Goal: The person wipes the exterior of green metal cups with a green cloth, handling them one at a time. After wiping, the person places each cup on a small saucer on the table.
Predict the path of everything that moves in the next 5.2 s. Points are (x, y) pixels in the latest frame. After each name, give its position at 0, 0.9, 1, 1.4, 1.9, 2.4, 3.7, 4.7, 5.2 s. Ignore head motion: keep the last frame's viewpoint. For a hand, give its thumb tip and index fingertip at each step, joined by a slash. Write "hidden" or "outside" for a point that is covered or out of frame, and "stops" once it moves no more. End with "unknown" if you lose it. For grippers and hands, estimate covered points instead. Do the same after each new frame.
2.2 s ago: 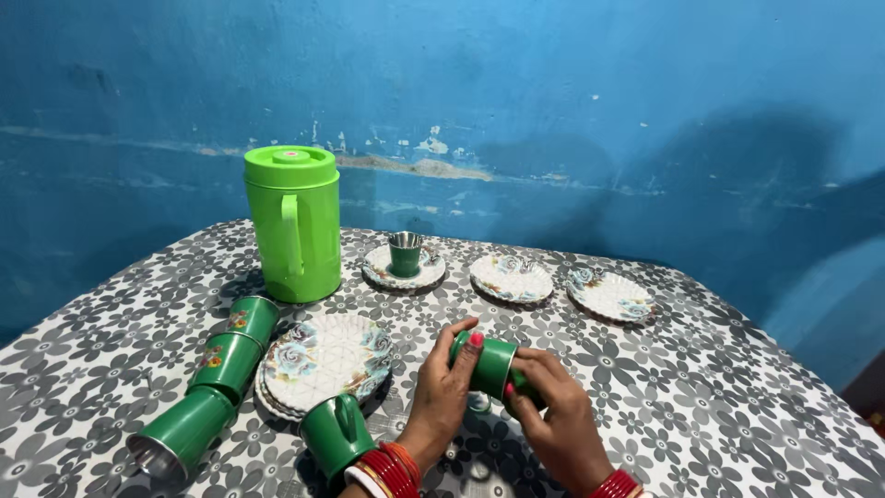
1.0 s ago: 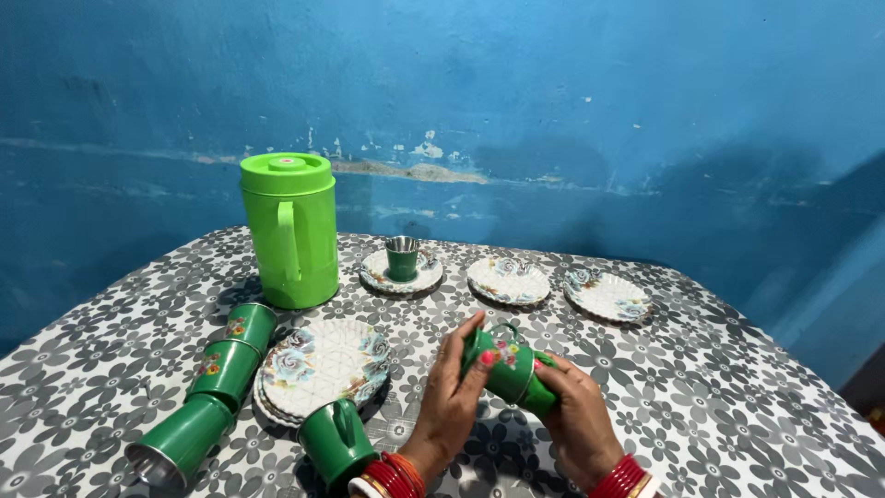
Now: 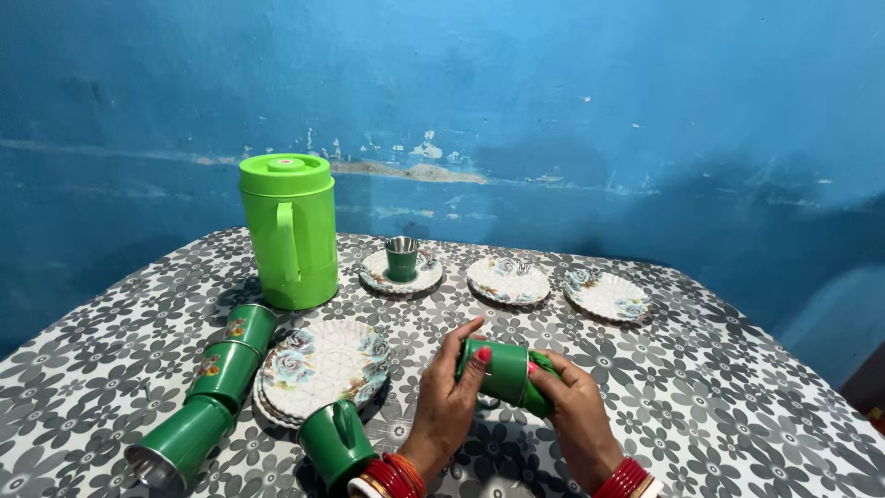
green metal cup: (498, 371) (509, 368) (508, 368) (488, 373) (499, 365) (491, 370) (485, 368) (484, 375) (474, 365)
green cloth: (539, 387) (549, 385) (548, 385) (531, 385) (541, 387) (528, 382) (532, 360) (520, 375) (506, 369)
left hand: (482, 346)/(480, 319) (485, 349)/(485, 322) (483, 347)/(484, 326) (456, 337)/(475, 363) (489, 355)/(476, 328) (464, 340)/(475, 361) (484, 358)/(458, 313) (483, 354)/(475, 335) (479, 347)/(450, 322)
right hand: (534, 369)/(518, 358) (547, 365)/(532, 358) (545, 364)/(529, 355) (522, 384)/(512, 365) (543, 366)/(527, 357) (518, 384)/(508, 372) (543, 358)/(537, 345) (525, 363)/(509, 349) (502, 389)/(506, 346)

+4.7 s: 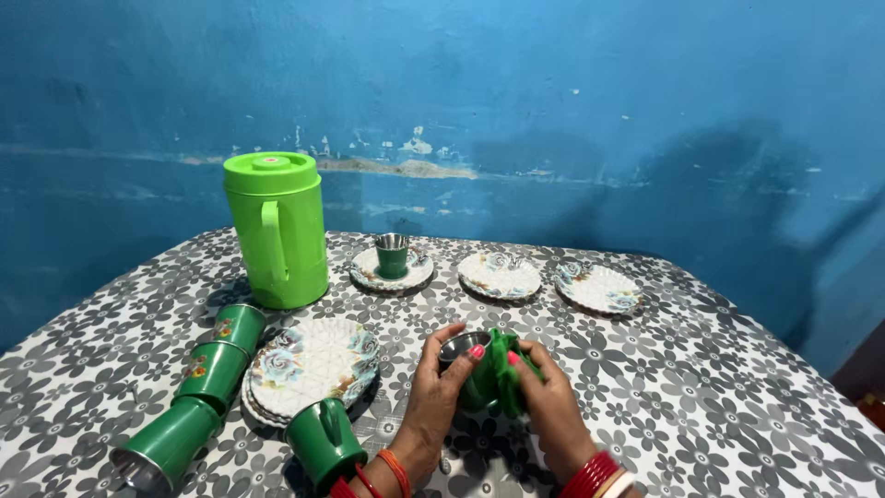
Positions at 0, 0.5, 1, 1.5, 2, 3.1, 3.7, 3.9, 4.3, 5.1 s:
green metal cup: (472, 372) (462, 362) (479, 375) (465, 377) (482, 371) (480, 381) (474, 370) (452, 348) (472, 351) (476, 353)
green cloth: (509, 371) (493, 366) (518, 375) (495, 368) (520, 365) (518, 367) (514, 367) (513, 368) (521, 381) (508, 406)
left hand: (470, 351)/(464, 332) (466, 344)/(438, 320) (448, 339)/(460, 318) (466, 344)/(457, 364) (463, 347)/(455, 331) (464, 345)/(474, 348) (447, 333)/(462, 347) (418, 330)/(443, 342) (451, 337)/(463, 353) (463, 344)/(461, 368)
right hand: (513, 359)/(498, 345) (490, 386)/(493, 343) (528, 359)/(508, 358) (500, 385)/(496, 350) (530, 359)/(521, 342) (524, 366)/(517, 348) (518, 365)/(510, 345) (516, 376)/(517, 347) (516, 369)/(517, 356) (503, 380)/(503, 372)

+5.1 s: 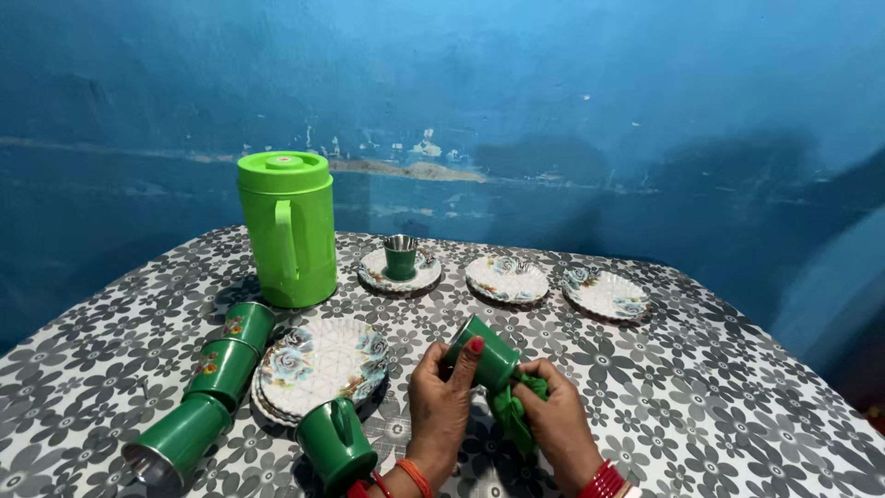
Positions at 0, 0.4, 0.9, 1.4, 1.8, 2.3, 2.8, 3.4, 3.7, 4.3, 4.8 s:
green metal cup: (487, 354) (491, 355) (490, 354) (478, 349) (474, 356) (458, 369) (472, 374) (488, 375) (495, 383) (482, 381) (472, 373)
green cloth: (516, 408) (533, 394) (531, 394) (531, 388) (518, 366) (502, 379) (551, 361) (526, 384) (528, 396) (534, 365) (533, 371)
left hand: (474, 344)/(471, 368) (483, 350)/(476, 373) (483, 347)/(472, 374) (476, 341)/(462, 369) (492, 354)/(466, 332) (474, 346)/(450, 320) (474, 341)/(465, 331) (521, 378)/(491, 334) (532, 398)/(495, 334) (501, 354)/(486, 333) (469, 337)/(465, 329)
right hand: (512, 382)/(511, 373) (532, 366)/(529, 361) (532, 368)/(528, 362) (537, 373)/(530, 368) (506, 383)/(511, 346) (505, 395)/(497, 364) (556, 353)/(549, 340) (518, 379)/(522, 375) (522, 374)/(505, 382) (522, 390)/(519, 357) (535, 372)/(538, 348)

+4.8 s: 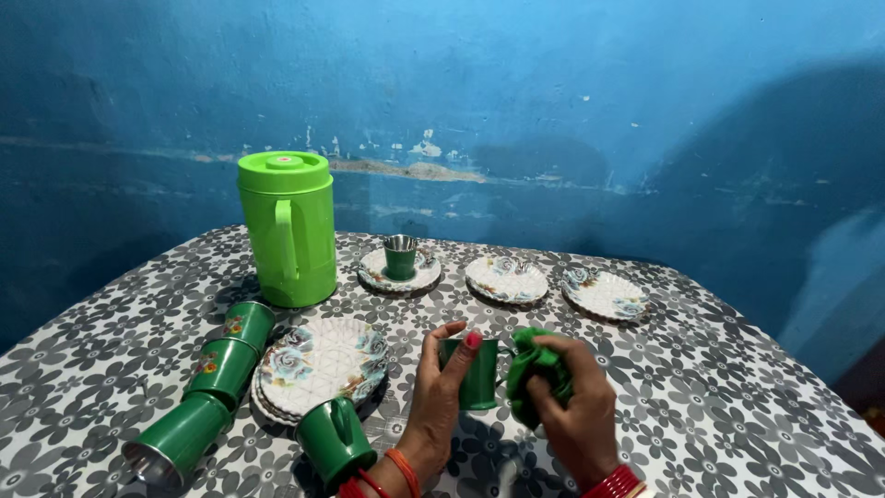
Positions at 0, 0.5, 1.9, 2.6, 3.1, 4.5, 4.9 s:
green metal cup: (473, 373) (489, 384) (484, 378) (503, 401) (500, 391) (475, 376) (474, 375)
green cloth: (534, 372) (536, 385) (555, 366) (542, 364) (512, 346) (517, 352) (508, 353)
left hand: (470, 338)/(466, 329) (489, 348)/(486, 329) (457, 331)/(492, 336) (483, 343)/(522, 365) (487, 342)/(503, 356) (455, 331)/(466, 334) (444, 333)/(471, 361)
right hand: (535, 372)/(539, 348) (539, 363)/(523, 364) (582, 346)/(558, 349) (552, 352)/(547, 337) (577, 344)/(560, 316) (520, 385)/(506, 351) (507, 383)/(498, 351)

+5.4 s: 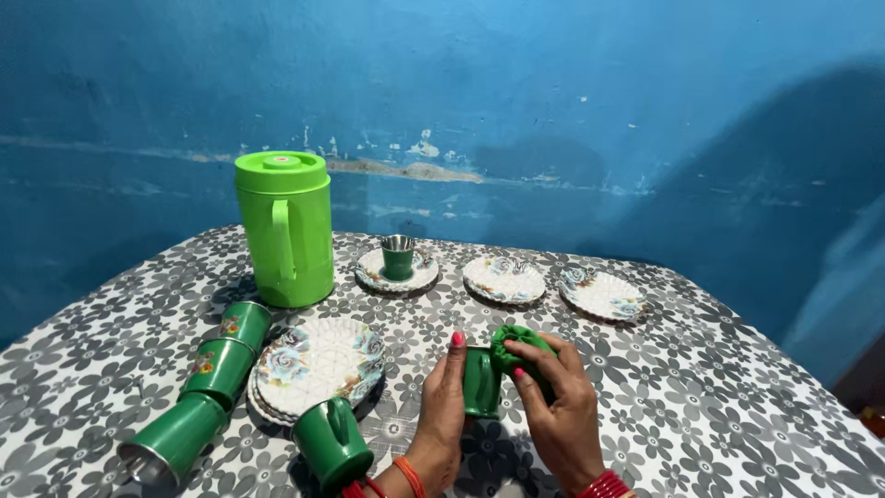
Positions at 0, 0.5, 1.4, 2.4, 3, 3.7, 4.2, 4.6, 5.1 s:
green metal cup: (480, 382) (474, 377) (472, 369) (473, 371) (474, 372) (466, 366) (485, 367) (471, 361) (469, 356)
green cloth: (519, 354) (511, 353) (495, 366) (514, 355) (514, 355) (502, 359) (526, 349) (491, 373) (480, 375)
left hand: (448, 340)/(479, 369) (440, 339)/(471, 363) (448, 337)/(459, 340) (430, 336)/(460, 355) (444, 342)/(468, 363) (436, 339)/(461, 362) (450, 341)/(473, 345) (455, 332)/(465, 338) (449, 330)/(465, 341)
right hand: (520, 374)/(512, 346) (511, 379)/(502, 353) (499, 390)/(486, 364) (515, 376)/(507, 350) (514, 374)/(508, 349) (506, 384)/(495, 357) (525, 367)/(518, 343) (495, 397)/(480, 376) (491, 405)/(475, 380)

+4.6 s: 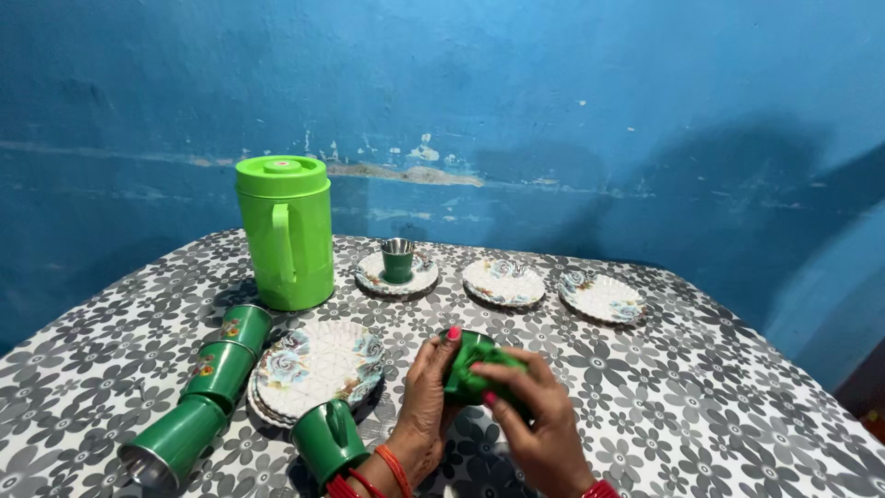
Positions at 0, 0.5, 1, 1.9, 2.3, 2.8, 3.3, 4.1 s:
green cloth: (487, 375) (476, 377) (505, 358) (476, 379) (520, 363) (510, 355) (521, 354) (511, 369)
left hand: (451, 334)/(461, 340) (445, 332)/(461, 343) (446, 340)/(484, 374) (431, 335)/(467, 354) (442, 335)/(479, 362) (451, 337)/(475, 357) (447, 336)/(462, 339) (473, 345)/(454, 326)
right hand: (491, 398)/(476, 378) (487, 407)/(471, 382) (504, 383)/(494, 362) (486, 414)/(469, 390) (517, 374)/(511, 352) (510, 377)/(503, 351) (517, 376)/(515, 349) (501, 402)/(497, 378)

